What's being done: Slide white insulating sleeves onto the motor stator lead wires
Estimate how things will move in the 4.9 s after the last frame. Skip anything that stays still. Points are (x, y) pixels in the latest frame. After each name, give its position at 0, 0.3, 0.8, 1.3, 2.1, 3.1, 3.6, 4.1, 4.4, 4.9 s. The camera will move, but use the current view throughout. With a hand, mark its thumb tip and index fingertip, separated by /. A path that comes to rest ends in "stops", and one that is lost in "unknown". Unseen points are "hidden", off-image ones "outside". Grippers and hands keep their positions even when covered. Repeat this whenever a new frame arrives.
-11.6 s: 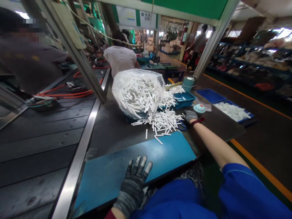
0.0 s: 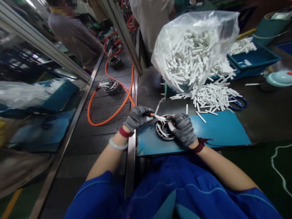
motor stator with orange cable: (166, 127) (171, 126) (172, 126) (172, 128) (174, 128) (169, 130) (168, 130) (168, 129) stops
white insulating sleeve: hidden hidden hidden hidden hidden hidden hidden hidden (183, 129) (198, 121)
left hand: (153, 119)/(153, 114) (154, 130)/(154, 124) (173, 126)/(172, 117) (170, 128)/(171, 131) (183, 128)/(176, 124) (164, 142)/(162, 133) (163, 143)/(168, 137) (161, 139)/(167, 134) (167, 138)/(173, 131) (170, 139)/(174, 133)
right hand: (168, 122)/(166, 119) (176, 121)/(172, 114) (179, 123)/(171, 120) (176, 125)/(172, 126) (186, 126)/(184, 123) (178, 142)/(175, 134) (178, 147)/(177, 148) (179, 134)/(178, 130) (187, 129)/(186, 134) (200, 122)/(199, 119)

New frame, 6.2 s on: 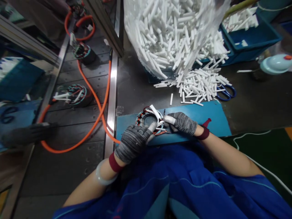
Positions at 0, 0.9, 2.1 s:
white insulating sleeve: hidden (180, 125) (171, 129)
left hand: (152, 132)/(154, 123) (157, 130)/(154, 119) (159, 127)/(161, 125)
right hand: (164, 117)/(169, 129) (177, 125)/(177, 121) (166, 131)/(163, 128)

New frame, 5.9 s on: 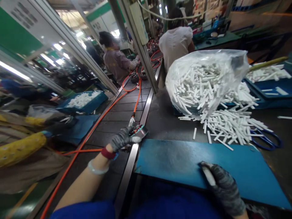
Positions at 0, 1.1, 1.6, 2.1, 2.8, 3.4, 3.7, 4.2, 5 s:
motor stator with orange cable: (139, 132) (161, 145) (161, 143) (161, 144) (161, 145) (161, 144) (161, 144) (161, 143) (158, 150)
left hand: (142, 137)/(141, 127) (155, 120)/(159, 115) (151, 121)/(152, 121) (151, 121)/(151, 122) (150, 123)/(148, 123) (149, 126)/(146, 125) (147, 128)/(143, 127) (142, 134)/(139, 133) (149, 146)/(149, 141)

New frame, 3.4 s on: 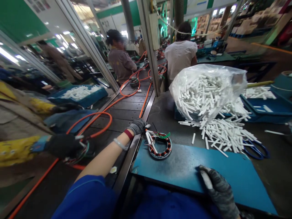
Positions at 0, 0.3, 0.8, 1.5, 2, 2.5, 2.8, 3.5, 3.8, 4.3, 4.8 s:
motor stator with orange cable: (160, 147) (160, 147) (161, 144) (162, 148) (162, 145) (164, 146) (172, 145) stops
left hand: (148, 128)/(145, 126) (146, 129)/(143, 128) (141, 135)/(138, 133) (150, 146)/(150, 141) (139, 132)/(141, 129) (134, 139)/(133, 137) (153, 128)/(155, 125) (175, 148)/(179, 143) (169, 139)/(173, 141) (169, 144)/(170, 143) (169, 143)/(167, 143)
right hand: (204, 175)/(199, 168) (204, 175)/(199, 168) (203, 174)/(199, 168) (203, 173)/(199, 167) (155, 166)/(154, 145) (166, 160)/(159, 150) (182, 151)/(175, 141) (177, 151)/(178, 147) (176, 145)/(174, 141) (174, 143)/(170, 145) (170, 144)/(169, 144)

